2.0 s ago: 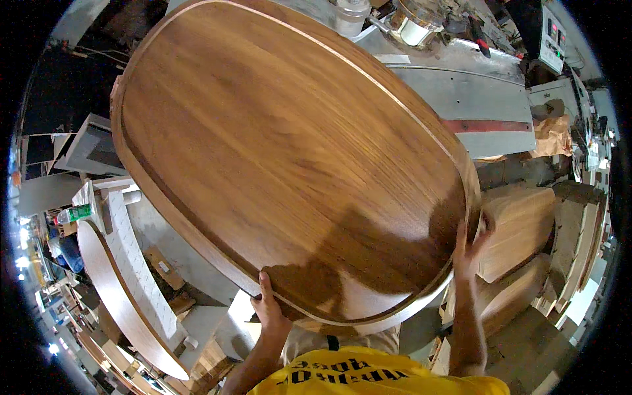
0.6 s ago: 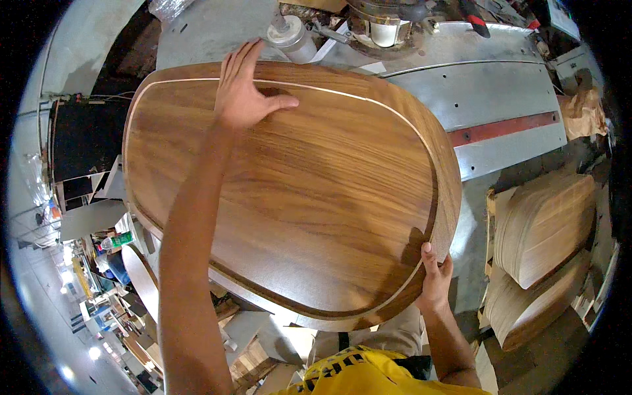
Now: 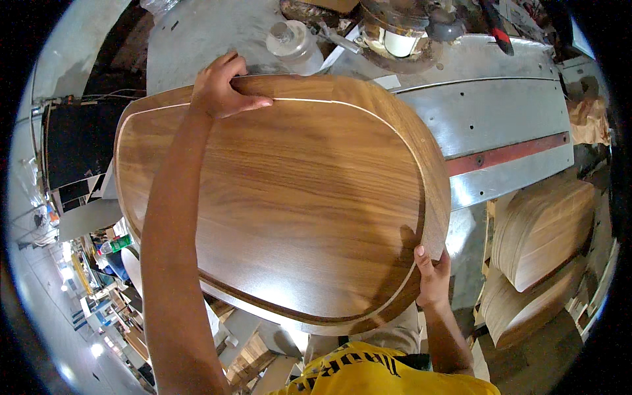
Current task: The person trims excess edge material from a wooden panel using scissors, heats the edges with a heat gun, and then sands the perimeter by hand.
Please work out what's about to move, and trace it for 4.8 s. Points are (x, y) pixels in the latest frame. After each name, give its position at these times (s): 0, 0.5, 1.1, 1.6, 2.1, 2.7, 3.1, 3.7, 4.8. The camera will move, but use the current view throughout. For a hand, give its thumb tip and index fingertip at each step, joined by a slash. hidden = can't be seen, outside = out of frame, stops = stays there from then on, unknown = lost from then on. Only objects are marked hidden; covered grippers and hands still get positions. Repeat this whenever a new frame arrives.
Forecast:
oval wooden panel: (286, 202) (262, 192) (253, 188) (254, 185) (254, 184) (250, 184) (251, 182) (246, 185) (233, 197)
left hand: (266, 102)/(239, 76) (243, 99)/(216, 79) (147, 161)/(129, 156) (149, 274)/(159, 266) (162, 287)/(177, 282) (179, 307)/(199, 295) (195, 316)/(214, 307) (210, 327)/(223, 316) (200, 321)/(213, 318)
right hand: (420, 248)/(429, 233) (357, 296)/(404, 283) (358, 281)/(401, 261) (360, 264)/(404, 237) (364, 242)/(382, 208) (360, 201)/(363, 157) (349, 170)/(345, 123) (339, 154)/(351, 110) (330, 199)/(346, 164)

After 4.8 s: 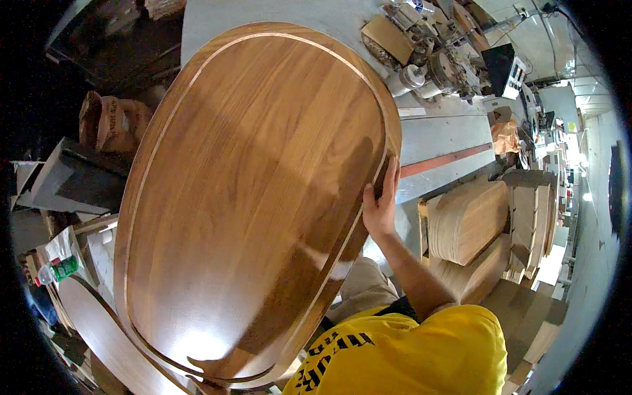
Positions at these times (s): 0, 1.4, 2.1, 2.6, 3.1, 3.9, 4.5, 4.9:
oval wooden panel: (247, 197) (251, 186) (256, 182) (249, 192) (212, 211) (464, 221) (435, 231) (431, 224)
left hand: (187, 369)/(197, 361) (184, 358)/(200, 359) (207, 371)/(219, 367) (182, 355)/(195, 359) (151, 358)/(160, 358) (188, 289)/(171, 266) (298, 227)/(270, 225) (282, 204)/(245, 206)
right hand: (370, 187)/(394, 158) (356, 138)/(382, 128) (359, 111)/(378, 105) (351, 116)/(362, 94) (340, 131)/(351, 107) (494, 254)/(499, 250) (482, 250)/(487, 248) (486, 245)/(493, 244)

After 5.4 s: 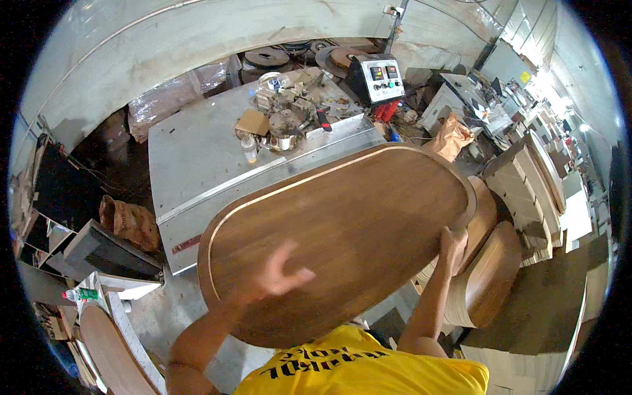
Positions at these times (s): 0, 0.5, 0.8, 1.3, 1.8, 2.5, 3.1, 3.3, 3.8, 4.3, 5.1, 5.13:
oval wooden panel: (341, 242) (357, 188) (311, 137) (370, 118) (365, 94) (337, 111) (329, 164) (338, 159) (393, 80) (394, 90) (406, 96) (406, 96)
blue-handled scissors: hidden hidden hidden hidden hidden (387, 154) (373, 167) (376, 178) (415, 192) (451, 139) (428, 128) (427, 127)
wood-grain edge banding offcut strip: hidden hidden hidden hidden hidden hidden hidden hidden (374, 45) (394, 42) (396, 49) (396, 49)
left hand: (304, 276)/(288, 246) (315, 238)/(349, 197) (273, 113)/(308, 81) (394, 84)/(387, 75) (397, 68)/(383, 53) (311, 64)/(294, 41) (331, 50)/(321, 19) (334, 52)/(326, 22) (382, 71)/(374, 35) (417, 62)/(400, 47) (414, 70)/(400, 59) (415, 70)/(400, 59)
right hand: (447, 229)/(458, 227) (451, 132)/(457, 131) (420, 69)/(425, 70) (403, 64)/(406, 76) (421, 124)/(418, 112) (395, 184)/(393, 183) (377, 174)/(378, 170) (379, 186)/(381, 183) (411, 200)/(412, 200) (462, 140)/(446, 140) (450, 135)/(438, 131) (450, 135)/(438, 131)

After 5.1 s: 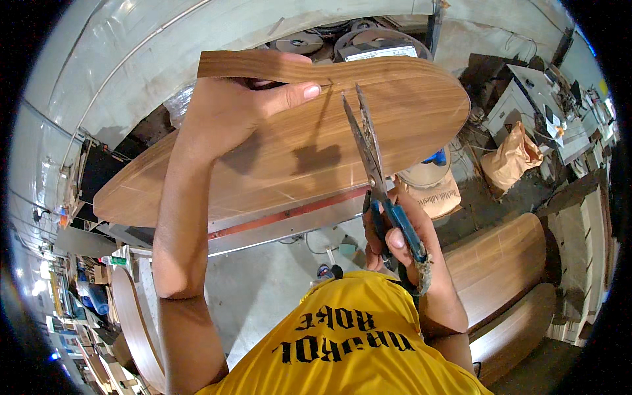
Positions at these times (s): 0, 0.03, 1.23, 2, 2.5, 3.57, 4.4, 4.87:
oval wooden panel: (291, 153) (291, 154) (292, 154) (289, 154) (292, 155) (295, 154) (297, 149) (271, 163)
blue-handled scissors: (380, 190) (379, 189) (355, 162) (347, 146) (343, 148) (340, 152) (329, 169) (478, 44)
wood-grain edge banding offcut strip: (262, 65) (262, 66) (266, 65) (265, 67) (264, 69) (261, 74) (222, 59) (240, 62)
left hand: (311, 93)/(297, 72) (312, 93)/(297, 72) (317, 87)/(299, 64) (317, 87)/(300, 66) (314, 91)/(294, 65) (314, 93)/(296, 70) (267, 70)/(267, 65) (297, 120)/(286, 99)
right hand: (376, 236)/(374, 213) (375, 236)/(374, 212) (363, 189)/(353, 203) (364, 161)/(342, 188) (361, 161)/(341, 190) (360, 160)/(345, 198) (354, 183)/(348, 217) (384, 112)/(424, 48)

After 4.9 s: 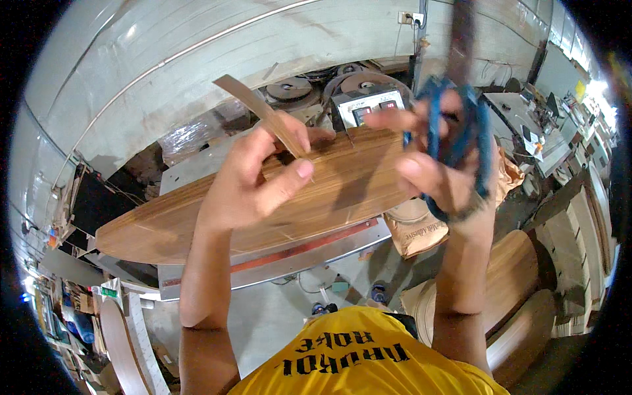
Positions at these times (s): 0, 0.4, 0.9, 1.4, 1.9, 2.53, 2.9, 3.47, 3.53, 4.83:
oval wooden panel: (291, 202) (271, 214) (286, 195) (293, 188) (349, 170) (336, 215) (352, 178) (351, 173) (347, 183) hidden
blue-handled scissors: (456, 89) (251, 75) (538, 114) (539, 167) (482, 202) (451, 132) (332, 105) (327, 98) (353, 89) (406, 213)
wood-grain edge banding offcut strip: (265, 112) (352, 124) (496, 168) (506, 198) (455, 229) hidden hidden hidden hidden (382, 210)
left hand: (315, 166)/(303, 146) (334, 183)/(325, 153) (349, 177)/(344, 138) (340, 177)/(334, 134) (312, 118)/(301, 99) (255, 180)/(216, 162) (310, 157)/(264, 154) (308, 158)/(262, 143) (291, 166)/(247, 148) unknown
right hand: (393, 159)/(417, 105) (283, 139)/(302, 88) (509, 155)/(510, 120) (515, 199)/(518, 175) (458, 218)/(466, 223) (428, 165)/(438, 161) (332, 138)/(330, 120) (324, 134)/(325, 116) (342, 127)/(344, 110) (400, 237)/(409, 227)

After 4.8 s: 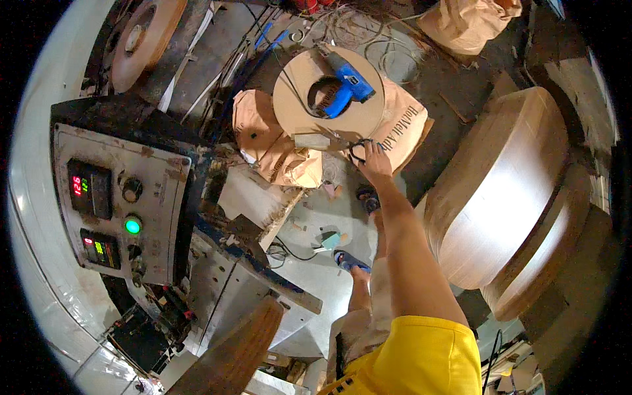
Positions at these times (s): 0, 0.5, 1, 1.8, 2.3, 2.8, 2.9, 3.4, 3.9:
blue-handled scissors: (348, 146) (333, 122) (340, 131) (340, 131) hidden hidden hidden hidden hidden
blue heat gun: (348, 81) (348, 81) (359, 69) hidden outside hidden hidden outside outside
right hand: (361, 163)/(368, 141) (343, 122)/(355, 108) (347, 82)/(354, 82) unknown

